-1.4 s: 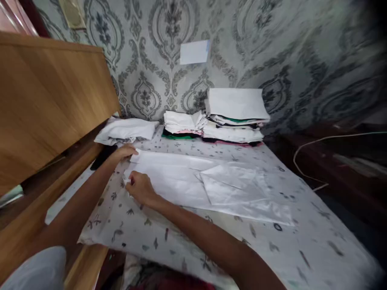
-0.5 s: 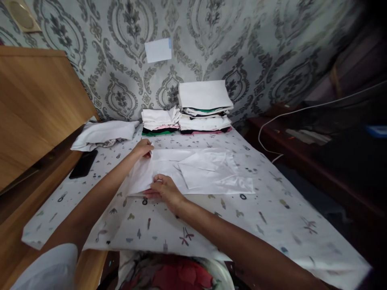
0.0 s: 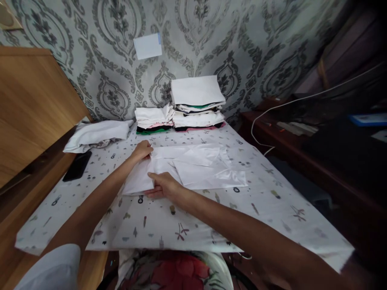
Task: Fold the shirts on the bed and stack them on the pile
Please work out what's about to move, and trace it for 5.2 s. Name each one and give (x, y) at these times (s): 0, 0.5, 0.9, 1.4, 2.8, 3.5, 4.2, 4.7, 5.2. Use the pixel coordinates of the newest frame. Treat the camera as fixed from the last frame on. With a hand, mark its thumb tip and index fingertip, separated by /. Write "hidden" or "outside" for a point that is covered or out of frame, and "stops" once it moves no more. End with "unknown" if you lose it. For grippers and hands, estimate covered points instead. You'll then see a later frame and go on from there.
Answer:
left hand: (151, 151)/(151, 149) (156, 150)/(157, 147) (159, 145)/(159, 149) (144, 168)/(146, 156) (158, 167)/(154, 155) (157, 154)/(165, 157) (157, 152)/(161, 155) (166, 152)/(171, 150) (162, 161)/(167, 151)
right hand: (148, 176)/(149, 179) (154, 181)/(151, 171) (160, 184)/(158, 177) (159, 182)/(158, 176) (165, 185)/(163, 173) (159, 180)/(165, 181) (165, 180)/(164, 179) (174, 181)/(171, 177) (155, 154)/(159, 147)

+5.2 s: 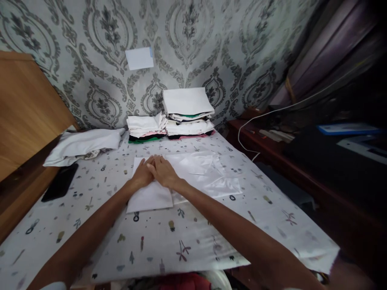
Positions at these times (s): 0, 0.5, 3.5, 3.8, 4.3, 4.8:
plain white shirt: (184, 177) (182, 178) (210, 174) (212, 178) (200, 174) (205, 173)
left hand: (157, 171)/(162, 160) (146, 163)/(142, 153) (221, 165)/(212, 154) (217, 168)/(213, 158) (190, 152)/(189, 147) (216, 200)/(213, 179)
right hand: (150, 165)/(154, 157) (150, 168)/(156, 159) (237, 143)/(233, 142) (226, 155)/(220, 150) (205, 170)/(205, 160) (211, 167)/(205, 161)

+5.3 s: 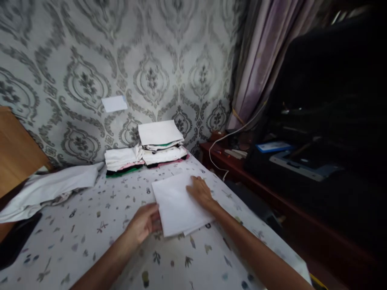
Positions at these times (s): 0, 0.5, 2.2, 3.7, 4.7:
plain white shirt: (180, 205) (155, 206) (157, 132) stops
white T-shirt with plaid letters: (51, 188) (51, 188) (51, 188) (51, 188) (48, 180)
left hand: (162, 203)/(160, 202) (133, 191)/(132, 186) (141, 133)/(138, 128) (112, 157)/(112, 160) (72, 163)/(71, 168)
right hand: (189, 185)/(189, 179) (180, 204)/(184, 207) (161, 125)/(165, 118) (131, 161)/(133, 163) (104, 197)/(114, 180)

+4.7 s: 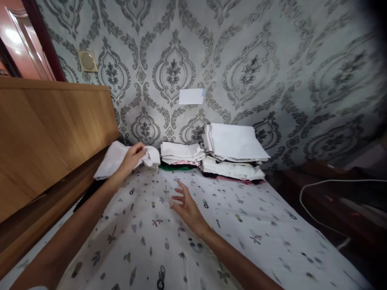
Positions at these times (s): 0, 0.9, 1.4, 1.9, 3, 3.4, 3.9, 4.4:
white T-shirt with plaid letters: (126, 160) (200, 215) (248, 232) (203, 232) (200, 221) stops
left hand: (147, 151)/(145, 155) (129, 192)/(130, 190) unknown
right hand: (170, 200)/(177, 181) (304, 260)/(285, 245) outside (268, 216)/(266, 211) (252, 184)/(247, 182) (233, 203)/(229, 199) (254, 279)/(249, 259) (288, 286)/(276, 284)

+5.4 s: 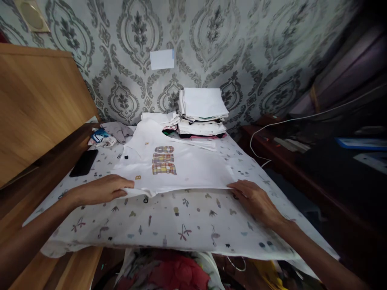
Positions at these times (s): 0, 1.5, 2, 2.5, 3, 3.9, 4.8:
white T-shirt with plaid letters: (174, 164) (181, 186) (182, 186) (183, 184) (182, 185) (174, 179) (181, 185)
left hand: (129, 191)/(129, 198) (159, 135)/(162, 133) (159, 136)/(161, 138) (156, 135)/(155, 131) (157, 148)/(157, 143) (152, 190)/(158, 178) (144, 138)/(143, 134)
right hand: (233, 188)/(226, 188) (220, 147)/(217, 148) (215, 142)/(212, 141) (210, 141)/(209, 136) (204, 145)/(203, 141) (205, 194)/(201, 181) (204, 142)/(198, 141)

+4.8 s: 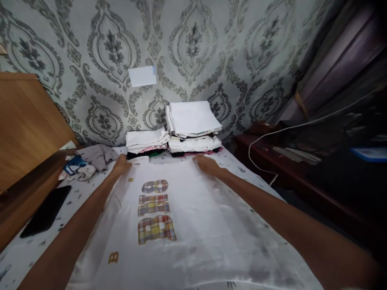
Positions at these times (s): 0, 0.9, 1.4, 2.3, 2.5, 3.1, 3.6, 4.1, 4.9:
white T-shirt with plaid letters: (178, 222) (177, 229) (176, 232) (174, 228) (173, 228) (176, 232) (170, 226) (170, 229) (176, 227)
left hand: (129, 163)/(127, 158) (114, 192)/(118, 191) (116, 202)/(122, 200) (103, 180)/(109, 178) (104, 180)/(109, 178) (119, 190)/(119, 179) (168, 188)/(170, 186) (209, 172)/(210, 174) (135, 173)/(133, 176)
right hand: (199, 162)/(192, 160) (211, 175)/(206, 174) (211, 179)/(207, 178) (126, 204)/(124, 205) (121, 206)/(119, 208) (159, 191)/(156, 188) (225, 165)/(226, 170) (228, 169)/(228, 171) (216, 168)/(214, 165)

